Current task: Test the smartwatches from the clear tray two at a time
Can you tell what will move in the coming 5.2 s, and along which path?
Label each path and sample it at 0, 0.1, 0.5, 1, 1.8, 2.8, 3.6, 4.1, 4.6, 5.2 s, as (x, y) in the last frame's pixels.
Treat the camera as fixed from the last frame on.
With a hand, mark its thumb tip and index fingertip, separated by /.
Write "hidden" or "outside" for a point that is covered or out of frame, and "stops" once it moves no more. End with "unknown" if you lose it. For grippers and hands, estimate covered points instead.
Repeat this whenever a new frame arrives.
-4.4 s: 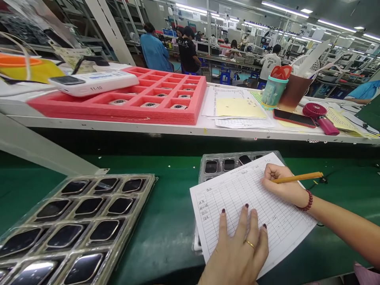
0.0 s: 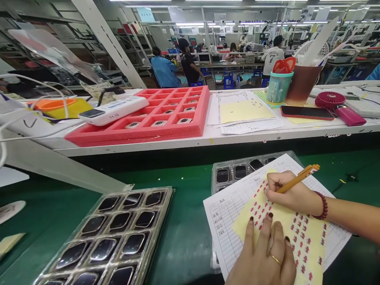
orange pen: (296, 180) (297, 182) (296, 180) (298, 182) (298, 179) (302, 169) (302, 243) (297, 244) (286, 234) (288, 239)
yellow sheet of red arrow stickers: (285, 234) (285, 233) (285, 234) (285, 234) (285, 234) (287, 236) outside outside outside outside
left hand: (283, 255)/(282, 245) (283, 257)/(282, 245) (283, 257)/(283, 245) (285, 253)/(283, 244) (283, 257)/(284, 245) (284, 258)/(285, 242) (269, 229)/(269, 205) (284, 245)/(272, 211) (275, 238)/(266, 204) (265, 227)/(260, 209)
right hand: (268, 192)/(279, 195) (268, 193)/(279, 196) (270, 194)/(281, 195) (269, 193)/(281, 196) (270, 192)/(282, 194) (268, 181)/(281, 188) (291, 217)/(278, 210) (286, 220)/(275, 212) (285, 217)/(270, 207) (284, 216)/(272, 213)

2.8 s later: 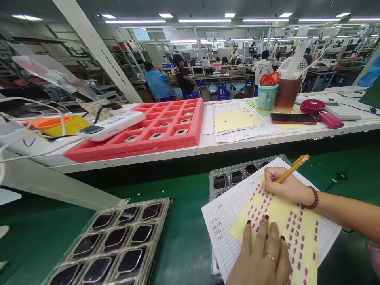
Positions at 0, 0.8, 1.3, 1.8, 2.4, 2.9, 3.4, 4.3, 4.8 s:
orange pen: (291, 170) (296, 240) (292, 243) (282, 234) (283, 239) (269, 234) (269, 247) (306, 239) (352, 243)
white paper form: (267, 228) (267, 228) (267, 228) (267, 228) (267, 228) (267, 228) (267, 228) (267, 228) (283, 226)
yellow sheet of red arrow stickers: (280, 234) (289, 255) (291, 256) (288, 258) (287, 263) (276, 259) (266, 243) (271, 239) (272, 240)
left hand: (281, 258)/(282, 243) (265, 230)/(264, 207) (280, 244)/(267, 212) (272, 239)/(261, 206) (261, 229)/(256, 212) (253, 229)/(253, 219) (257, 227)/(253, 209) (251, 209)/(250, 199) (219, 268)/(222, 264)
right hand: (262, 184)/(274, 189) (285, 216)/(273, 211) (281, 220)/(270, 213) (279, 217)/(265, 209) (279, 217)/(268, 214) (269, 203)/(263, 211) (262, 199)/(254, 210) (276, 197)/(277, 207) (307, 222)/(311, 223)

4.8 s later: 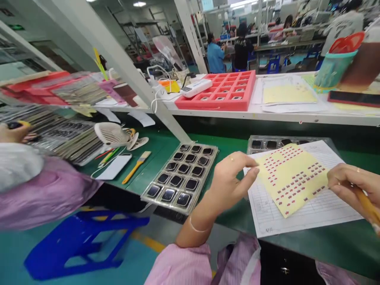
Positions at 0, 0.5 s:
left hand: (254, 171)/(256, 171) (280, 235)/(273, 216)

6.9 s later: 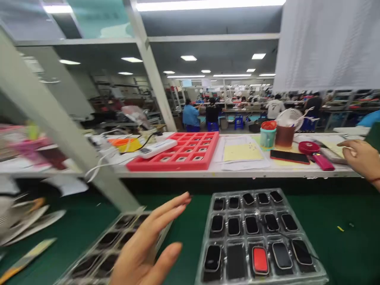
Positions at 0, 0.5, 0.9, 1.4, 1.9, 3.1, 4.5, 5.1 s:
white paper form: (338, 146) (337, 152) (336, 161) stops
yellow sheet of red arrow stickers: (336, 148) (335, 154) (334, 163) stops
smartwatch with red screen: (259, 260) (259, 260) (259, 260) (259, 260) (262, 266) (231, 220) (242, 214) (242, 214)
smartwatch with silver rim: (281, 255) (281, 255) (281, 255) (281, 255) (275, 264) (260, 203) (262, 212) (259, 217)
thin black cable: (297, 241) (312, 280) (321, 272) (326, 235) (330, 213) stops
left hand: (170, 234)/(183, 206) (224, 240)/(232, 220) (247, 264)/(255, 248) (249, 264)/(258, 247) (262, 273)/(265, 266) (231, 217)/(234, 203) (241, 225)/(249, 208) (242, 226)/(248, 209)
right hand: (339, 150)/(335, 148) (268, 229)/(274, 233) (297, 207)/(301, 213) (324, 179)/(327, 175) (283, 265)/(284, 260) (261, 198)/(254, 193) (261, 208)/(255, 206) (258, 212)/(253, 210)

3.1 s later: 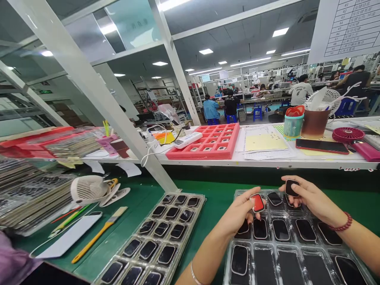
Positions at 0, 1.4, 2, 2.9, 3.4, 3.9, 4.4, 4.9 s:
smartwatch with red screen: (257, 203) (268, 199) stops
smartwatch with silver rim: (292, 188) (291, 198) (289, 200) (289, 203) (289, 198) stops
left hand: (258, 200)/(260, 188) (268, 208)/(275, 194) (269, 210)/(275, 194) (271, 211)/(277, 197) (272, 208)/(275, 195) stops
right hand: (289, 185)/(280, 180) (289, 195)/(281, 193) (286, 199)/(280, 196) (285, 199)/(279, 199) (289, 200)/(280, 192) (287, 207)/(278, 192) (287, 199)/(279, 194) (288, 204)/(280, 191)

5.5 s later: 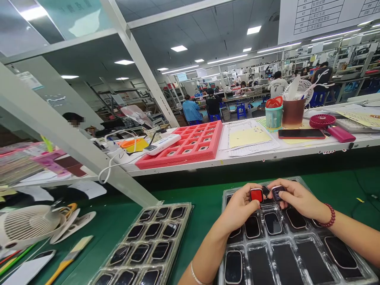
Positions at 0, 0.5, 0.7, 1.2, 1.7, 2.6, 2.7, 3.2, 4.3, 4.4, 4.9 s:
left hand: (260, 205)/(263, 190) (260, 205)/(264, 190) (261, 206)/(264, 190) (260, 205)/(262, 189) (260, 204)/(262, 188) (260, 205)/(262, 189) (260, 205)/(262, 189) (260, 204)/(262, 190) (257, 192)/(260, 195) (255, 191)/(261, 193) (260, 200)/(261, 188)
right hand: (276, 194)/(268, 190) (276, 194)/(268, 191) (276, 195)/(268, 192) (276, 199)/(265, 189) (278, 201)/(265, 190) (276, 199)/(264, 188) (275, 199)/(265, 189) (277, 200)/(265, 188) (275, 196)/(272, 200) (275, 197)/(272, 201) (275, 200)/(267, 190)

